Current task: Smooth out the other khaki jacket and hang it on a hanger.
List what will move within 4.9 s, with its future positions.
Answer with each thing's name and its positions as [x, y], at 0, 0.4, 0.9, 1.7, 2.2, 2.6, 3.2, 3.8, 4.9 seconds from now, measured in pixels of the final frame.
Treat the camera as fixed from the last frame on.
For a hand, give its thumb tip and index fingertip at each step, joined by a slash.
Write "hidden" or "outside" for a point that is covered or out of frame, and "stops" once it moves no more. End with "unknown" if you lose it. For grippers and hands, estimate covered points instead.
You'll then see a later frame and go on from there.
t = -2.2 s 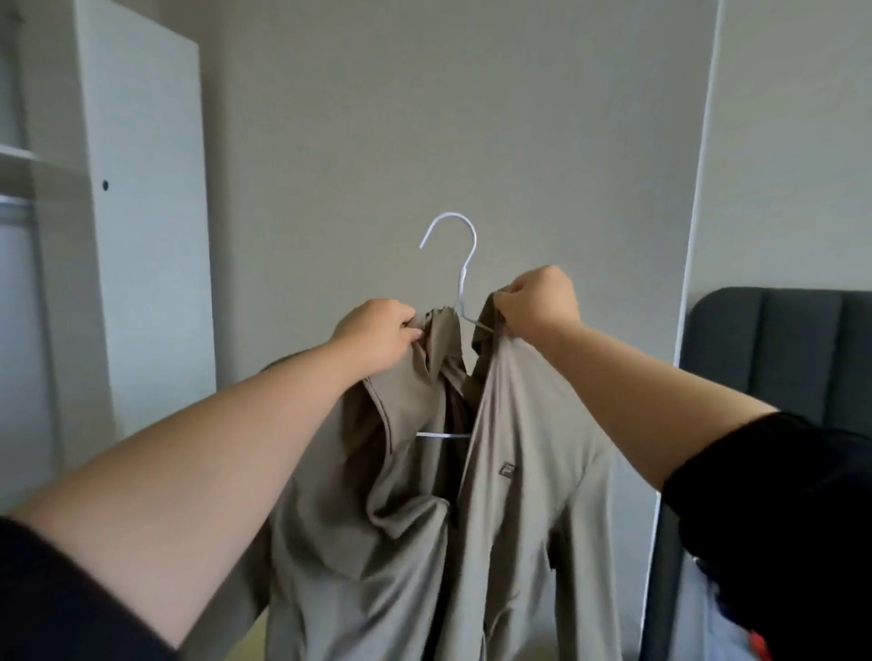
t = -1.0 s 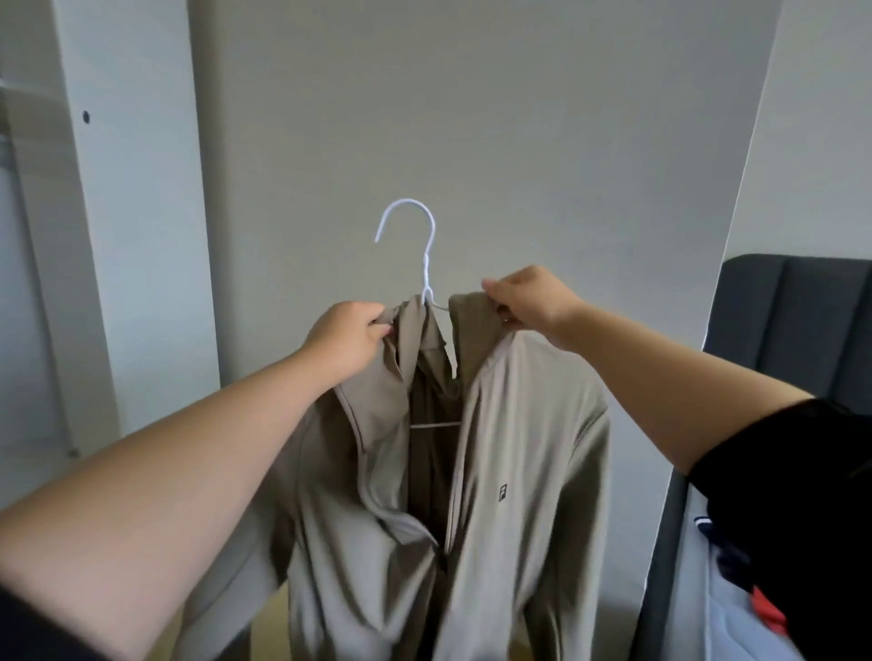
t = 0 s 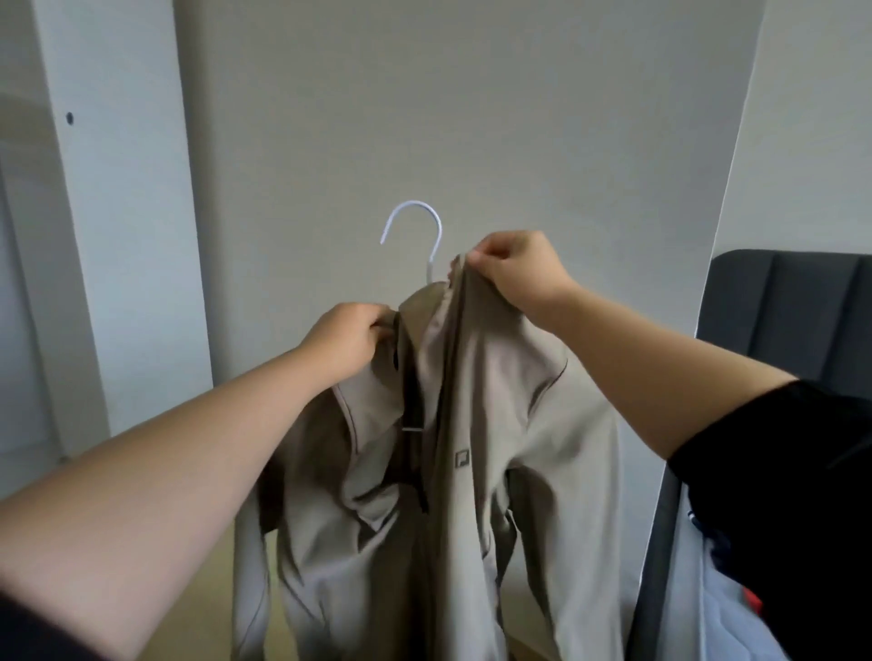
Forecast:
khaki zip-up hooded jacket: [433, 504] [437, 516] [456, 485] [468, 514] [456, 508] [460, 506] [479, 520] [501, 514] outside
white wire hanger: [431, 273] [419, 283] [468, 255] [492, 296] [462, 268] [446, 263] [489, 284] [558, 277] outside
left hand: [380, 324]/[389, 338] [372, 305]/[362, 326] [408, 335]/[395, 360] [414, 325]/[384, 338] [391, 302]/[368, 326] [377, 305]/[357, 330] [415, 321]/[397, 343] [437, 309]/[437, 298] outside
right hand: [468, 258]/[465, 269] [481, 307]/[496, 328] [535, 297]/[533, 311] [539, 316]/[535, 327] [542, 314]/[558, 343] [590, 309]/[586, 304] [528, 307]/[529, 317] [594, 310]/[586, 315] outside

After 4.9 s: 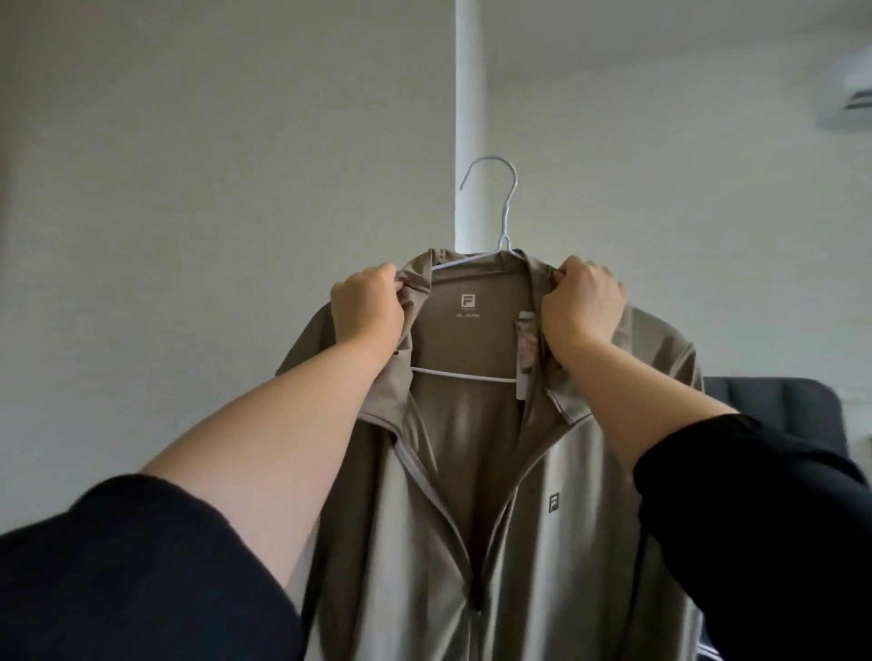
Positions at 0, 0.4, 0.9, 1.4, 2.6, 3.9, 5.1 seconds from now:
khaki zip-up hooded jacket: [477, 504] [595, 558] outside outside outside outside outside
white wire hanger: [504, 243] [589, 286] [622, 565] outside outside stops
left hand: [389, 273]/[385, 290] [481, 327]/[481, 339] [532, 575]/[531, 582] outside/[530, 653] outside outside outside
right hand: [573, 283]/[564, 280] [672, 319]/[661, 312] [685, 614]/[680, 608] outside outside outside outside

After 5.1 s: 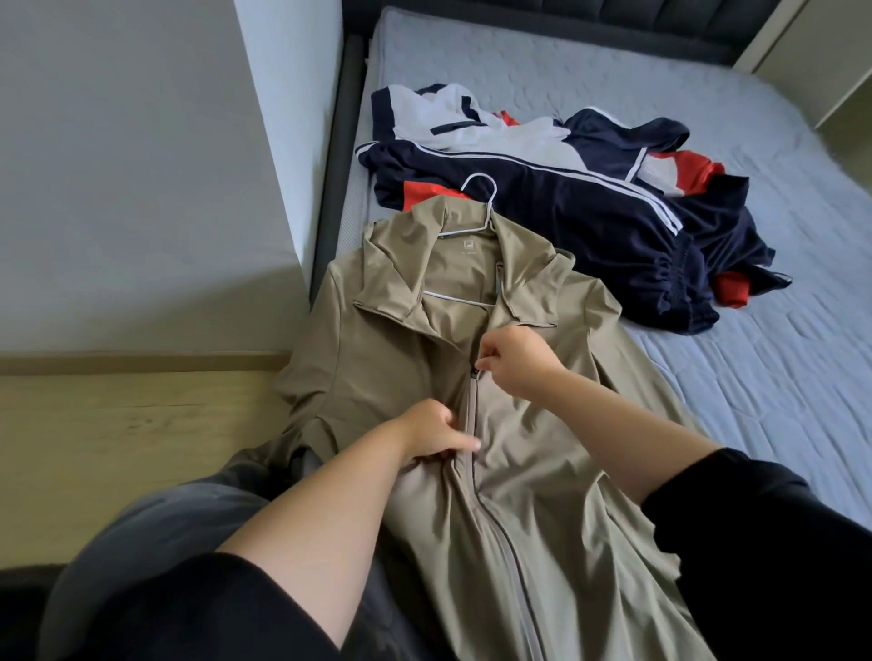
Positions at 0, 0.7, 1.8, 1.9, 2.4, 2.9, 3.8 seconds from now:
khaki zip-up hooded jacket: [490, 450] [488, 438] [481, 427] [477, 425] [461, 412] [469, 395] outside
white wire hanger: [488, 223] [488, 223] [488, 223] [488, 223] [488, 223] [462, 186] hidden
left hand: [484, 443]/[460, 444] [473, 393]/[454, 398] [439, 358]/[413, 365] [435, 362]/[410, 367] [423, 338]/[412, 350] [442, 339]/[447, 334] unknown
right hand: [480, 363]/[486, 368] [488, 320]/[493, 328] [485, 274]/[488, 284] [478, 278]/[484, 289] [528, 276]/[543, 280] [505, 248]/[511, 265] unknown

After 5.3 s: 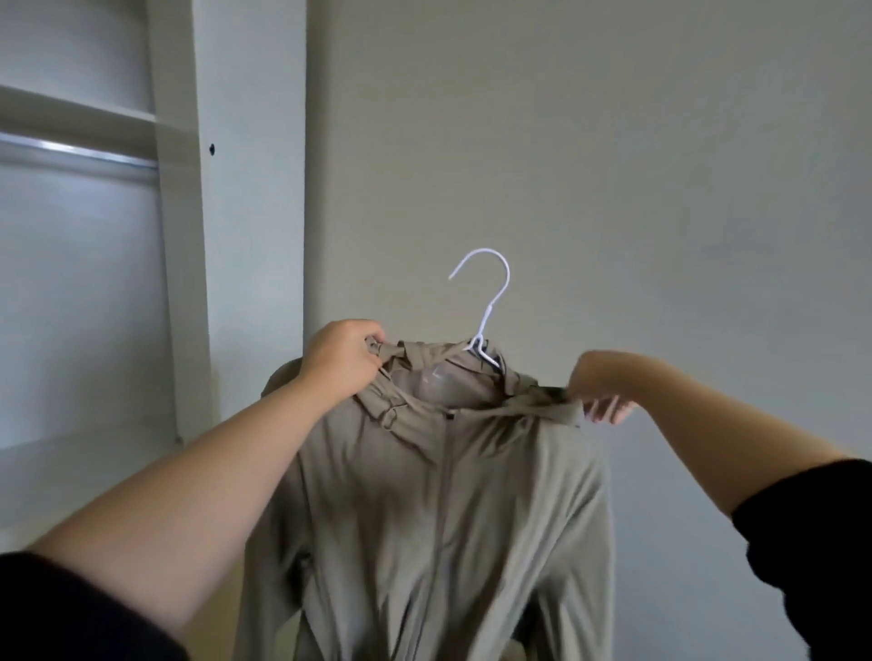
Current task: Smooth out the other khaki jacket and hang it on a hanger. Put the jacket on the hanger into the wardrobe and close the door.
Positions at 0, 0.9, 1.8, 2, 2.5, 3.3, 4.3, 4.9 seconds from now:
khaki zip-up hooded jacket: [436, 511] [464, 556] [483, 558] [487, 568] [489, 574] [411, 308] outside outside
white wire hanger: [478, 342] [501, 391] [527, 369] [521, 365] [510, 368] [416, 236] [47, 84] outside
left hand: [375, 353]/[387, 348] [438, 354]/[432, 373] [460, 392]/[456, 360] [453, 390]/[423, 395] [447, 391]/[432, 394] [376, 246]/[367, 241] outside outside
right hand: [572, 390]/[580, 405] [524, 421]/[547, 432] [551, 427]/[566, 426] [596, 399]/[598, 424] [569, 415]/[573, 418] [457, 272]/[448, 270] [14, 122]/[6, 107] outside

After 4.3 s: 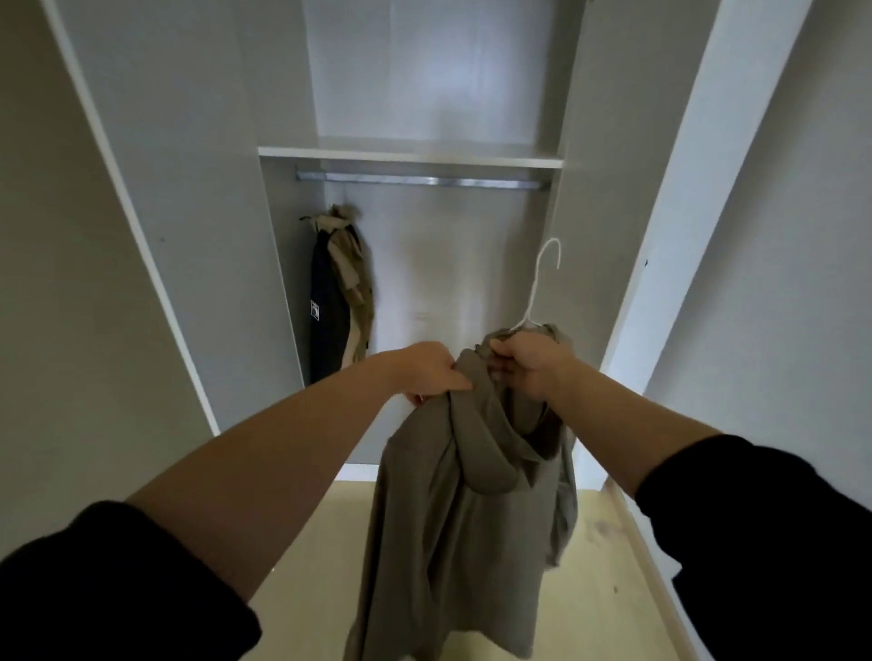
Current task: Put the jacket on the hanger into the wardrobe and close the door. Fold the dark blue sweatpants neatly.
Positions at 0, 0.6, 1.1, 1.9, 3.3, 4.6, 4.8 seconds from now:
khaki zip-up hooded jacket: [470, 497] [404, 335] [363, 287] [367, 270] hidden hidden hidden
white wire hanger: [527, 319] [413, 237] [379, 201] [365, 207] hidden hidden hidden
left hand: [474, 382]/[453, 393] [374, 261]/[368, 272] [357, 226]/[353, 228] [363, 234]/[362, 243] [587, 409]/[618, 366] unknown
right hand: [490, 349]/[489, 346] [411, 262]/[404, 270] [384, 236]/[386, 253] [385, 233]/[391, 243] [633, 438]/[670, 417] unknown

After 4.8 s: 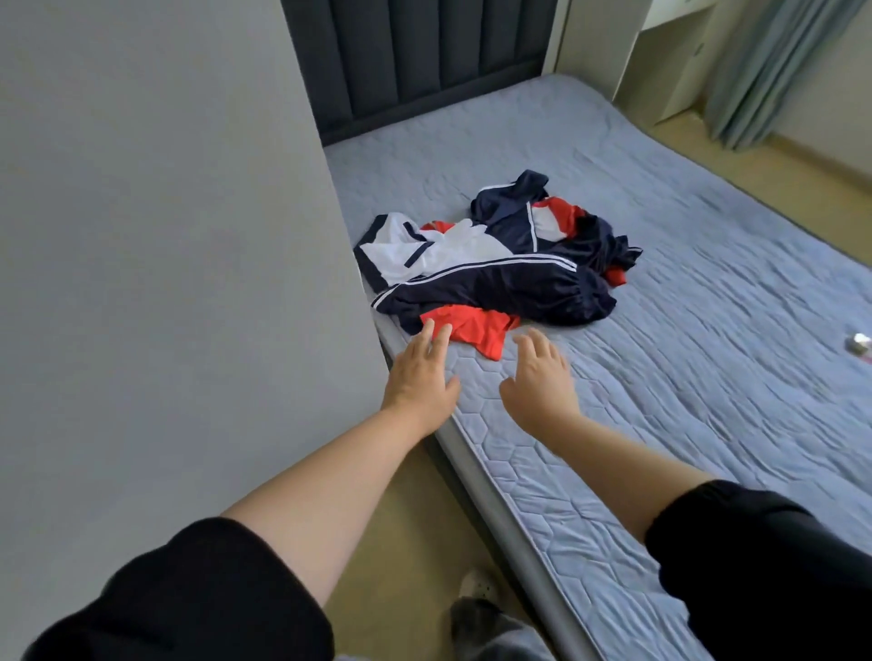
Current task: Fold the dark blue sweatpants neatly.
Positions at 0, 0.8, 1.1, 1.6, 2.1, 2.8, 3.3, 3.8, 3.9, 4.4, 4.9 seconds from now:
dark blue sweatpants with white stripes: [497, 286] [497, 286] [497, 286] [504, 290] [531, 358] [571, 405] [640, 477] [636, 513] [643, 517] [607, 511] [616, 536]
left hand: [455, 370]/[443, 318] [479, 319]/[496, 304] [507, 310]/[514, 281] [509, 302]/[512, 301] [530, 392]/[530, 393] [578, 393]/[591, 392] [648, 494]/[653, 484] [654, 507]/[663, 508] [647, 499]/[648, 489] [626, 508]/[627, 497] [653, 553]/[653, 534]
right hand: [515, 379]/[517, 340] [531, 349]/[545, 334] [535, 379]/[559, 357] [530, 392]/[557, 367] [582, 361]/[570, 362] [626, 448]/[621, 437] [758, 511]/[737, 511] [730, 561]/[733, 547] [755, 567]/[750, 550] [639, 545]/[658, 504] [709, 586]/[689, 564]

